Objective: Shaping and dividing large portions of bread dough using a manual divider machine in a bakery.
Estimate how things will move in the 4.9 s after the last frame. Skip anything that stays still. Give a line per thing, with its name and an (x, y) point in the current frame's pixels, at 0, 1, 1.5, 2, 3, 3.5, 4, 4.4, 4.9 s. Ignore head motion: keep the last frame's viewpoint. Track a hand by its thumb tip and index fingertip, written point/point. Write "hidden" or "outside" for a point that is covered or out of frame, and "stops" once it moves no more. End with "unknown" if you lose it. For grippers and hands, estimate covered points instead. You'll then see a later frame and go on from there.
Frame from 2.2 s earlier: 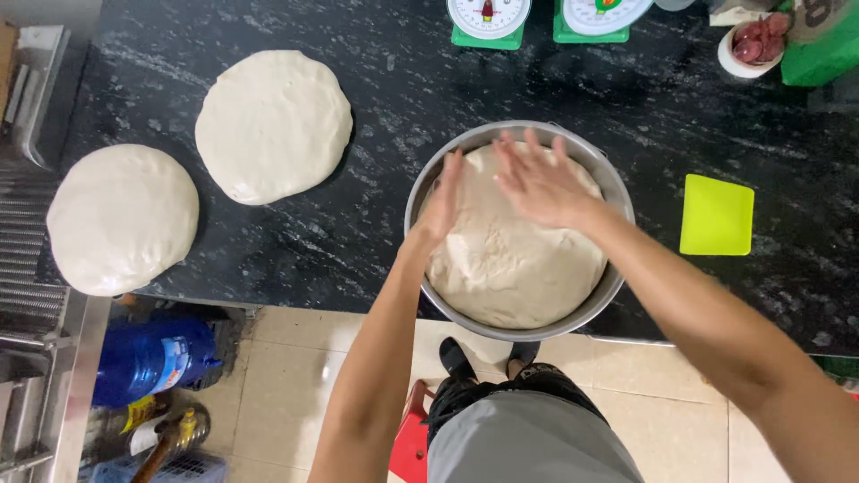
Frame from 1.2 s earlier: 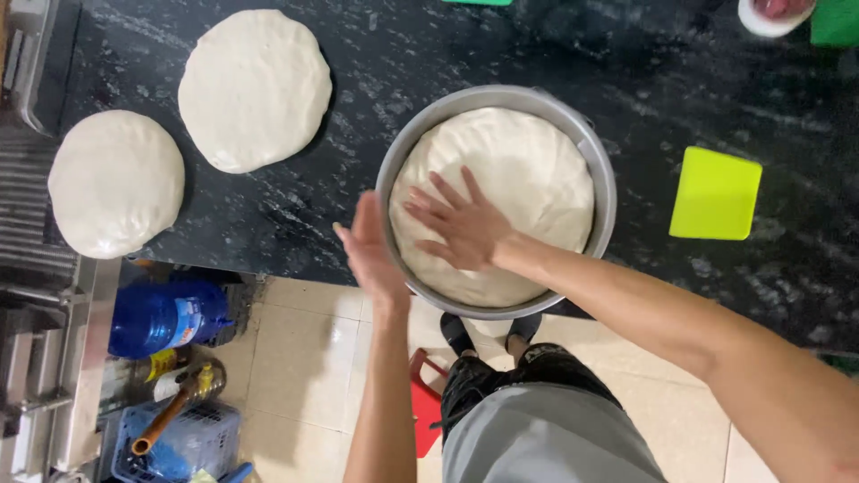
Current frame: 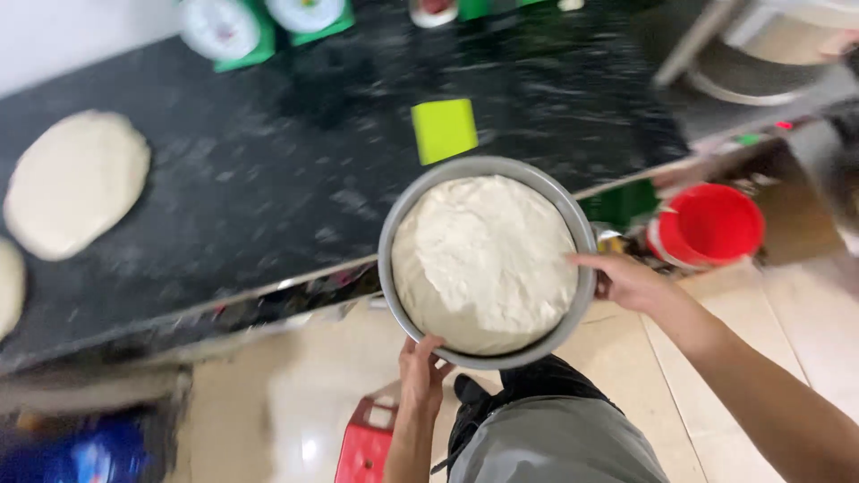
round metal pan: (487, 263) (841, 158) (788, 61) (764, 55) stops
large dough round: (485, 264) (817, 168) (761, 88) hidden hidden hidden hidden hidden hidden
lime green dough scraper: (444, 130) (444, 130) (444, 130) (444, 130) (444, 130) (451, 86) outside outside outside
left hand: (437, 338)/(437, 327) (735, 163)/(723, 163) (728, 96)/(699, 81) (668, 111)/(640, 96) (587, 117)/(567, 96) (449, 114)/(438, 91) outside outside outside
right hand: (573, 253)/(569, 259) outside/(858, 236) (847, 82)/(791, 96) (764, 127)/(755, 133) (703, 159)/(699, 154) (645, 86)/(634, 74) (714, 110)/(703, 96) (737, 113)/(726, 97) (800, 82)/(791, 68)

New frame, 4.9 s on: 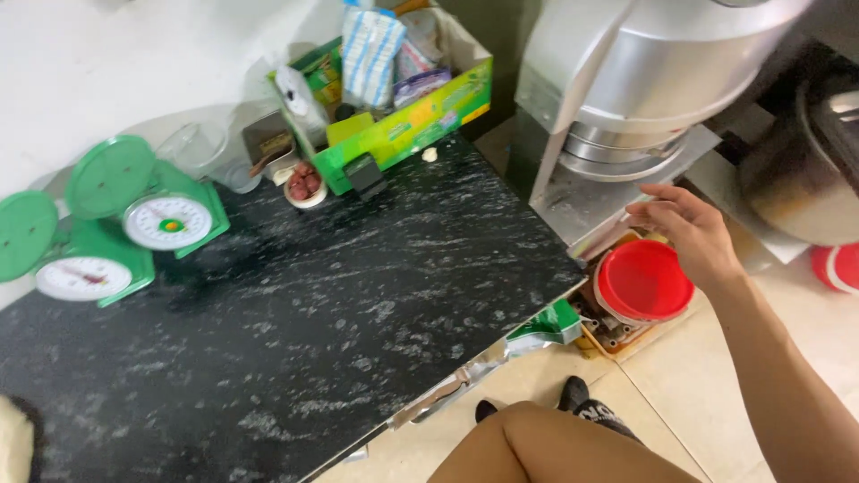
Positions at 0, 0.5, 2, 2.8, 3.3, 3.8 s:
round metal pan: (620, 152) (620, 152) (596, 163) (657, 195) (734, 274) (413, 363)
large dough round: hidden hidden hidden (657, 197) (720, 274) (400, 381)
left hand: (699, 300)/(719, 277) (812, 238)/(826, 231) (637, 229)/(653, 229) (611, 213)/(607, 225) (649, 261)/(614, 265) outside/(330, 475)
right hand: (655, 208)/(643, 191) (711, 171)/(700, 161) (668, 137)/(632, 152) (719, 245)/(719, 251) (846, 312)/(843, 309) unknown

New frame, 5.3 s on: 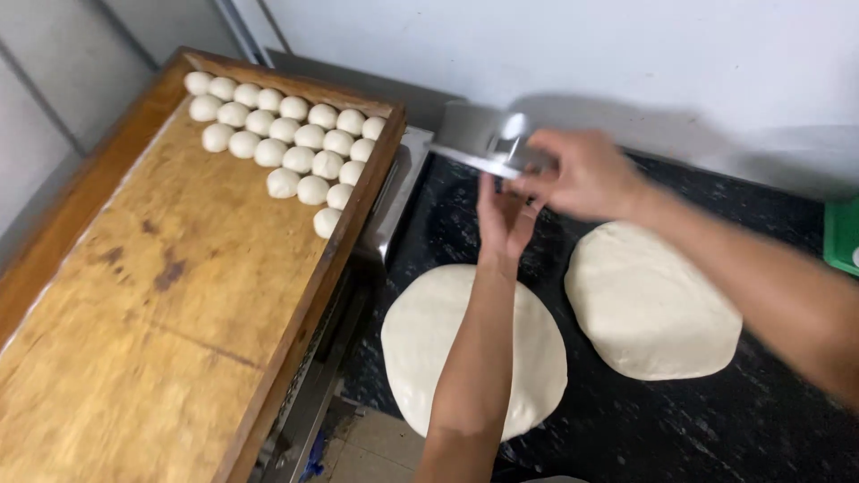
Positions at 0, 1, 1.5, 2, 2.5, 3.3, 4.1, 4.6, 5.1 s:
round metal pan: (490, 140) (550, 111) (814, 288) outside (848, 444) stops
large dough round: (474, 352) (474, 352) (474, 352) (474, 352) (474, 352) (470, 350) (459, 366) (467, 376) outside
left hand: (493, 175)/(501, 163) (426, 253)/(432, 245) (643, 283)/(626, 256) (784, 419)/(789, 389) (550, 297)/(537, 272) (437, 323)/(444, 294) (420, 360)/(434, 320) (418, 397)/(445, 339) outside
right hand: (518, 190)/(518, 158) (544, 156)/(558, 132) outside outside outside (509, 305)/(508, 284) (506, 382)/(498, 316) (533, 425)/(507, 356) outside

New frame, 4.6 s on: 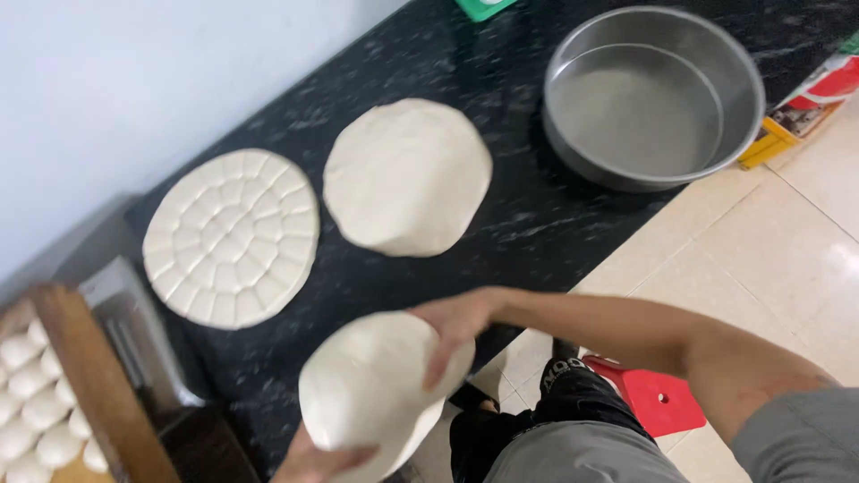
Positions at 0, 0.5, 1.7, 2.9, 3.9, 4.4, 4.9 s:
large dough round: (380, 392) (593, 229) (636, 102) (664, 90) (645, 90) (651, 90) (655, 84)
left hand: (369, 450)/(347, 379) (615, 357)/(567, 244) (637, 145)/(626, 134) (631, 75)/(595, 58) (608, 88)/(593, 59) (598, 76)/(558, 78) (563, 92)/(544, 103)
right hand: (433, 385)/(377, 352) (710, 260)/(617, 218) (693, 165)/(672, 152) (657, 73)/(636, 41) (611, 79)/(598, 39) (606, 89)/(580, 61) (580, 109)/(559, 77)

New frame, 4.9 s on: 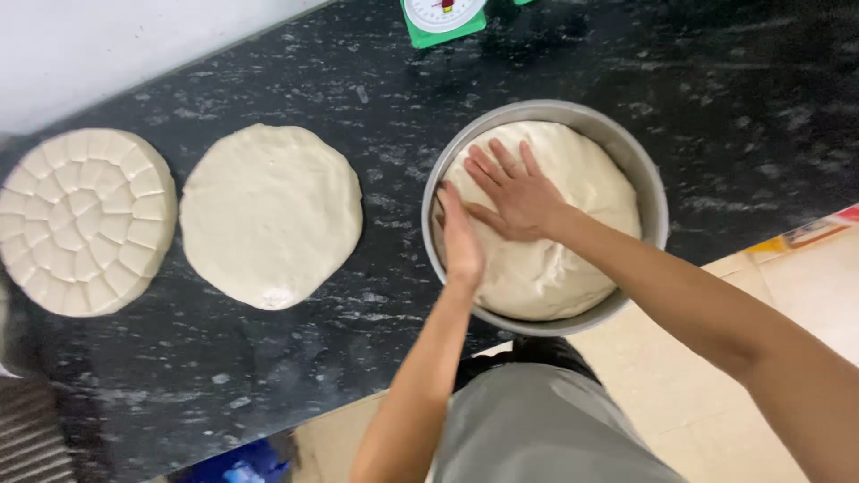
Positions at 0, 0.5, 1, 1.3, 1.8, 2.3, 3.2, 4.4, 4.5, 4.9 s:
round metal pan: (545, 217) (545, 217) (545, 217) (545, 217) (545, 217) (536, 219) (537, 221) (544, 217) (551, 220) (565, 219)
large dough round: (540, 221) (532, 226) (528, 219) (532, 222) (532, 222) (532, 218) (529, 224) (539, 221) (547, 223) (557, 222)
left hand: (446, 190)/(445, 181) (426, 214)/(421, 187) (425, 213)/(423, 187) (482, 212)/(459, 175) (530, 214)/(530, 171) (492, 137)/(478, 103) (541, 187)/(544, 140) (521, 208)/(499, 162) (535, 206)/(515, 153) (555, 181)/(558, 137)
right hand: (469, 208)/(466, 160) (467, 260)/(460, 212) (454, 268)/(443, 222) (496, 217)/(499, 168) (531, 203)/(550, 152) (651, 210)/(667, 192) (541, 193)/(561, 146) (650, 170)/(654, 146) (643, 143)/(640, 121) (555, 181)/(566, 133)

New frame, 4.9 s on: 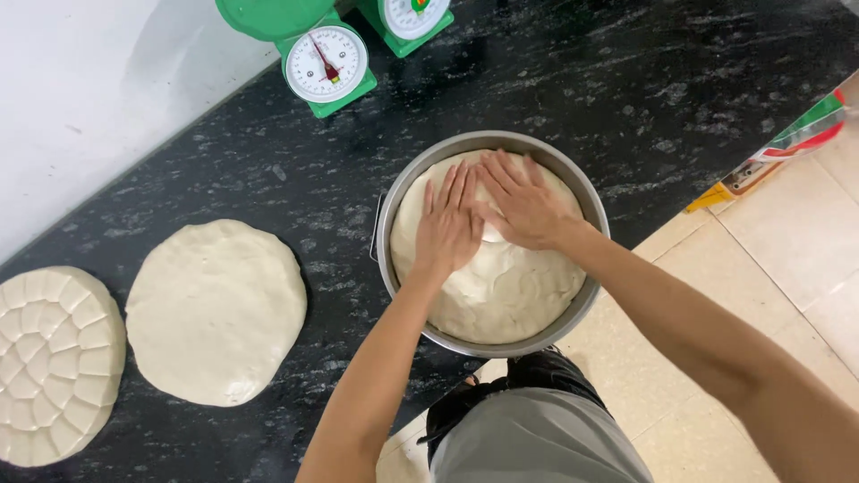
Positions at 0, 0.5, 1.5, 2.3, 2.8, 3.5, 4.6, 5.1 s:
round metal pan: (493, 243) (493, 243) (493, 243) (493, 243) (493, 243) (498, 236) (686, 90) (699, 82)
large dough round: (489, 247) (489, 247) (489, 247) (489, 247) (489, 247) (500, 239) (686, 94) (696, 87)
left hand: (480, 211)/(471, 170) (437, 224)/(423, 196) (385, 264)/(386, 228) (498, 280)/(499, 248) (520, 328)/(496, 294) (476, 331)/(441, 344) (636, 42)/(607, 26) (659, 63)/(654, 19)
right hand: (479, 212)/(477, 165) (454, 219)/(454, 172) (422, 305)/(407, 264) (504, 268)/(495, 226) (503, 247)/(489, 206) (478, 150)/(457, 142) (794, 55)/(824, 10) (678, 58)/(660, 19)

